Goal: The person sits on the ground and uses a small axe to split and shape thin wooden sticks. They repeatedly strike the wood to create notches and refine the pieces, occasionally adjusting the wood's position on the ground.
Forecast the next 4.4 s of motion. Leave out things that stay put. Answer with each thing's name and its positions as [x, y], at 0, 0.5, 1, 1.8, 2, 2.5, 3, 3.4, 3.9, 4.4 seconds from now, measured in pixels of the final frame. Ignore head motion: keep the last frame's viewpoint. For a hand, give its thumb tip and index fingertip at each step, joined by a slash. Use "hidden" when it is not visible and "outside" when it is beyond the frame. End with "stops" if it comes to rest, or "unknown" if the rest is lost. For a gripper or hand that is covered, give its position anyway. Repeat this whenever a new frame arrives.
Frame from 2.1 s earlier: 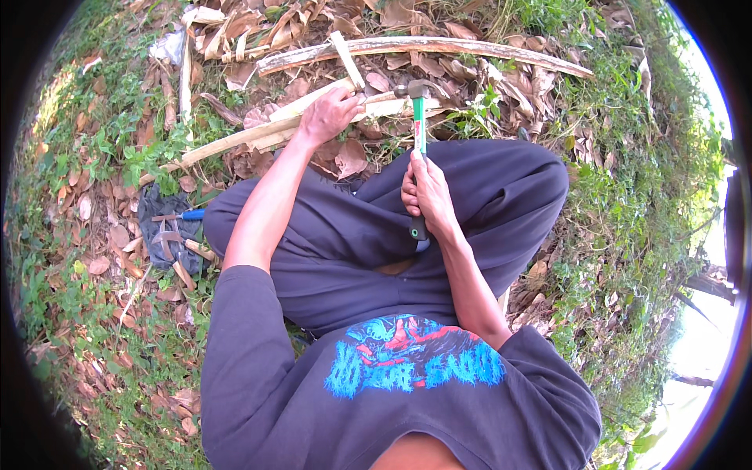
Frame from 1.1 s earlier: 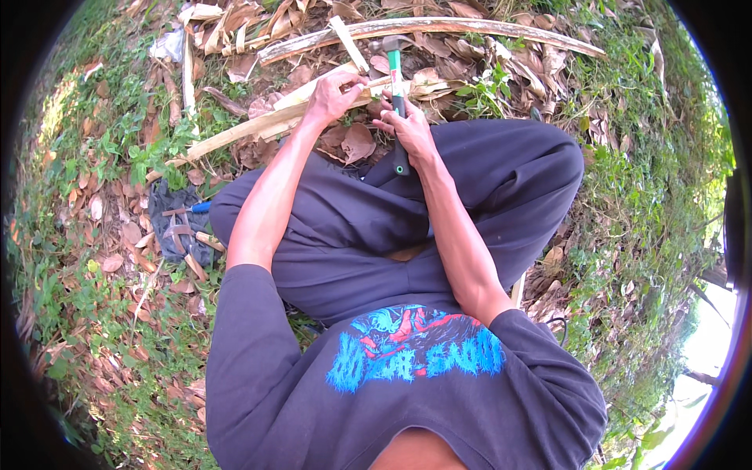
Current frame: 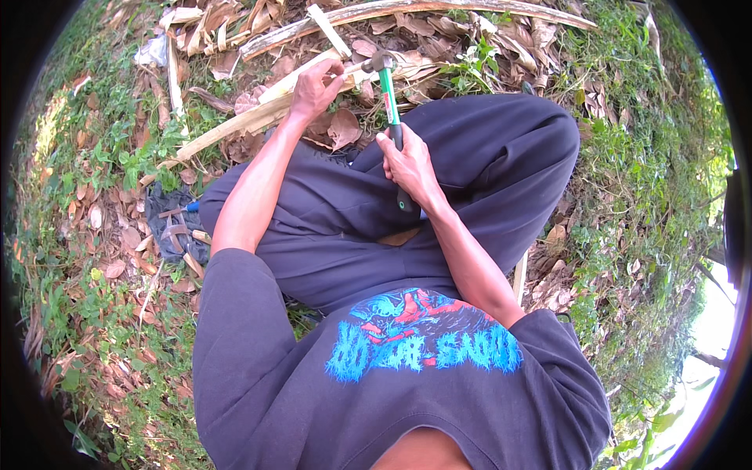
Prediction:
long tapered pale wooden strip: [253, 117] [251, 118] [248, 119] [246, 118] [248, 118] [247, 121] [248, 116] [248, 114] [248, 118] [236, 122]
left hand: [343, 76]/[342, 70] [344, 76]/[343, 70] [347, 79]/[346, 69] [352, 79]/[348, 74] [352, 78]/[349, 74] [353, 79]/[347, 76] [352, 79]/[348, 76] [351, 78]/[346, 75] [343, 80]/[339, 64] [323, 96]/[317, 77]

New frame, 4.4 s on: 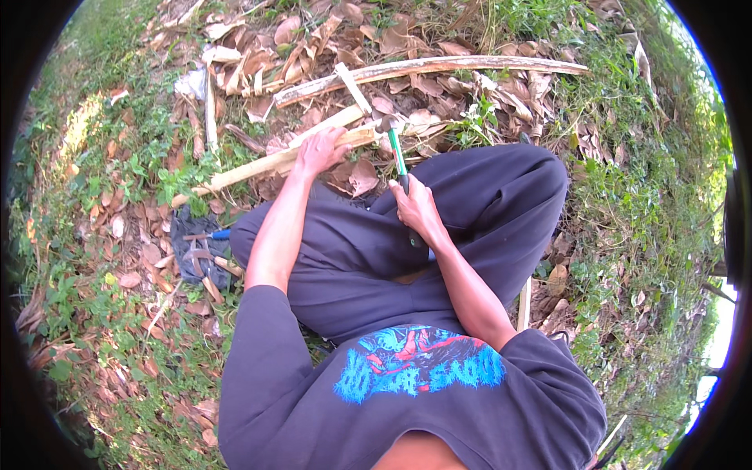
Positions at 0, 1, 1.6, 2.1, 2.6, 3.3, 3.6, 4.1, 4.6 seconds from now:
claw hammer with green and black handle: [402, 173] [445, 158] [446, 162] hidden hidden [388, 201] stops
long tapered pale wooden strip: [268, 162] [292, 131] [267, 131] [259, 22] [260, 74] [268, 147] [280, 158] stops
short flat wooden plank: [357, 141] [349, 117] [366, 118] stops
left hand: [347, 147]/[343, 130] [324, 138]/[323, 134] [322, 105]/[316, 92] outside unknown
right hand: [394, 182]/[400, 192] [433, 166]/[436, 180] [435, 166]/[435, 181] [439, 159]/[439, 170] [435, 172]/[437, 188] [493, 230]/[447, 200] unknown

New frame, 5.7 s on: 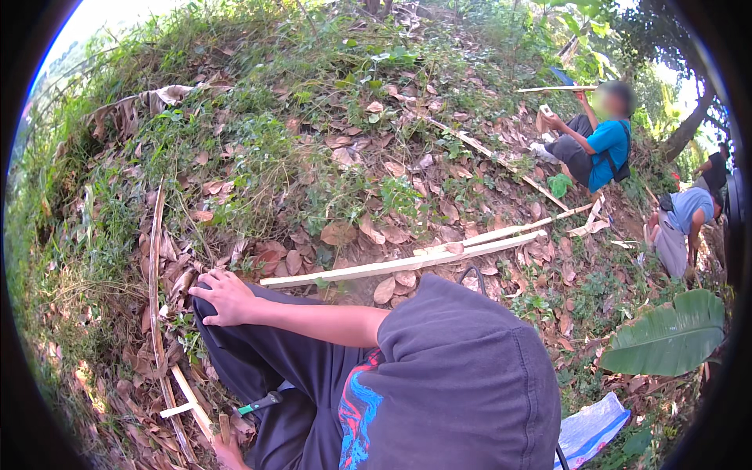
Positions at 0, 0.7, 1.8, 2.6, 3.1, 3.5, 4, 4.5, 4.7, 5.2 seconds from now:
claw hammer with green and black handle: [263, 403] [263, 403] [263, 403] [263, 403] [263, 403] [263, 403] [259, 402] [226, 384] [224, 382] [227, 387]
long tapered pale wooden strip: [224, 428] [214, 430] hidden hidden outside outside outside outside [224, 468] [218, 467]
left hand: [229, 430]/[220, 424] [219, 435]/[212, 437] [205, 408]/[197, 412] [196, 412]/[187, 415] [185, 447]/[176, 451] [214, 441]/[204, 442] [213, 434]/[203, 432] [195, 436]/[185, 434] [211, 433]/[200, 428] [202, 428]/[190, 422]
right hand: [209, 323]/[194, 288] [210, 332]/[186, 294] [212, 325]/[194, 291] [212, 325]/[195, 291] [211, 322]/[197, 294] [236, 399]/[227, 381] [269, 401]/[257, 390] [233, 377]/[232, 377] [229, 375]/[228, 373] [234, 384]/[233, 376]

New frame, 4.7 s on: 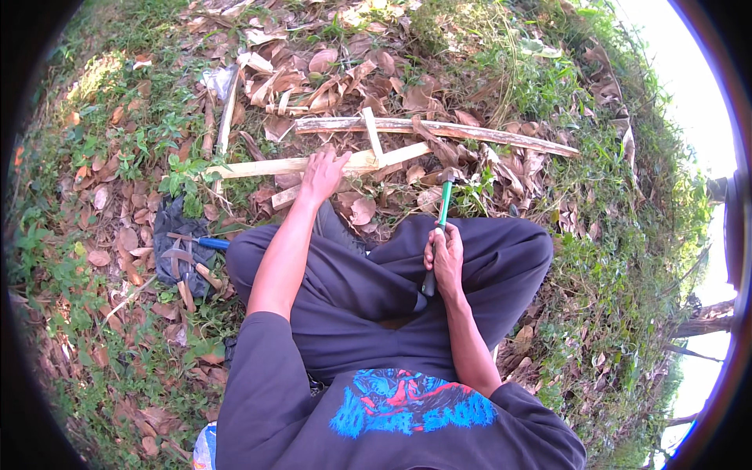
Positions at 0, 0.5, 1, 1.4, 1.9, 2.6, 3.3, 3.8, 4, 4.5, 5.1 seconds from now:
claw hammer with green and black handle: [441, 230] [434, 232] [433, 232] [432, 230] [422, 227] [418, 204] [416, 184] [418, 186] [417, 187] [417, 172] [423, 172]
long tapered pale wooden strip: [290, 166] [294, 160] [269, 112] [276, 181] [269, 182] stops
left hand: [341, 166]/[349, 153] [352, 158]/[359, 144] [382, 104]/[399, 81] [352, 167]/[360, 157] [350, 166]/[355, 153] [358, 166]/[356, 155] [357, 164]/[361, 156] [370, 166]/[365, 156] stops
right hand: [438, 230]/[435, 226] [428, 235]/[431, 230] [428, 235]/[429, 229] [426, 235]/[428, 230] [420, 232]/[423, 224] [415, 206]/[419, 216] [414, 194]/[421, 190] [414, 195]/[425, 197] [415, 190]/[425, 192] [412, 185]/[420, 183] [422, 182]/[424, 185]

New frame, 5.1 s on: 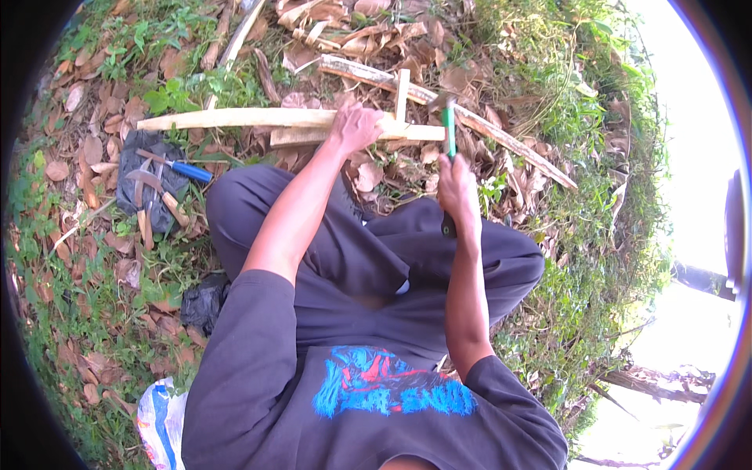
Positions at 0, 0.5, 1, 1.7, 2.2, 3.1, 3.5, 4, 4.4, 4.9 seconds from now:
claw hammer with green and black handle: [451, 156] [437, 158] [463, 148] [438, 162] [446, 161] [458, 146] [439, 164] [463, 170] [460, 160] [452, 159]
right hand: [440, 163]/[439, 166] [435, 154]/[442, 161] [448, 152]/[453, 160] [437, 165]/[439, 171] [430, 170]/[440, 170] [443, 154]/[445, 162] [432, 159]/[436, 167] [451, 166]/[447, 179] [447, 160]/[441, 174] [440, 158]/[445, 168]

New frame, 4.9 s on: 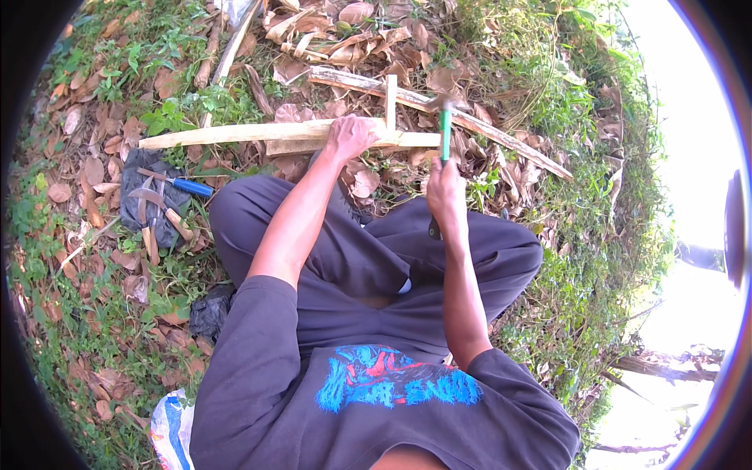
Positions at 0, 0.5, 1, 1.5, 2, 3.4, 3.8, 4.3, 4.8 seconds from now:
claw hammer with green and black handle: [444, 160] [433, 166] [443, 163] [427, 176] [436, 158] [452, 151] [433, 171] [453, 162] [463, 156]
right hand: [432, 160]/[437, 169] [431, 163]/[437, 174] [437, 163]/[444, 172] [422, 181]/[431, 187] [431, 161]/[435, 164] [436, 156]/[439, 170] [433, 163]/[437, 177] [436, 154]/[443, 163] [444, 160]/[447, 173]

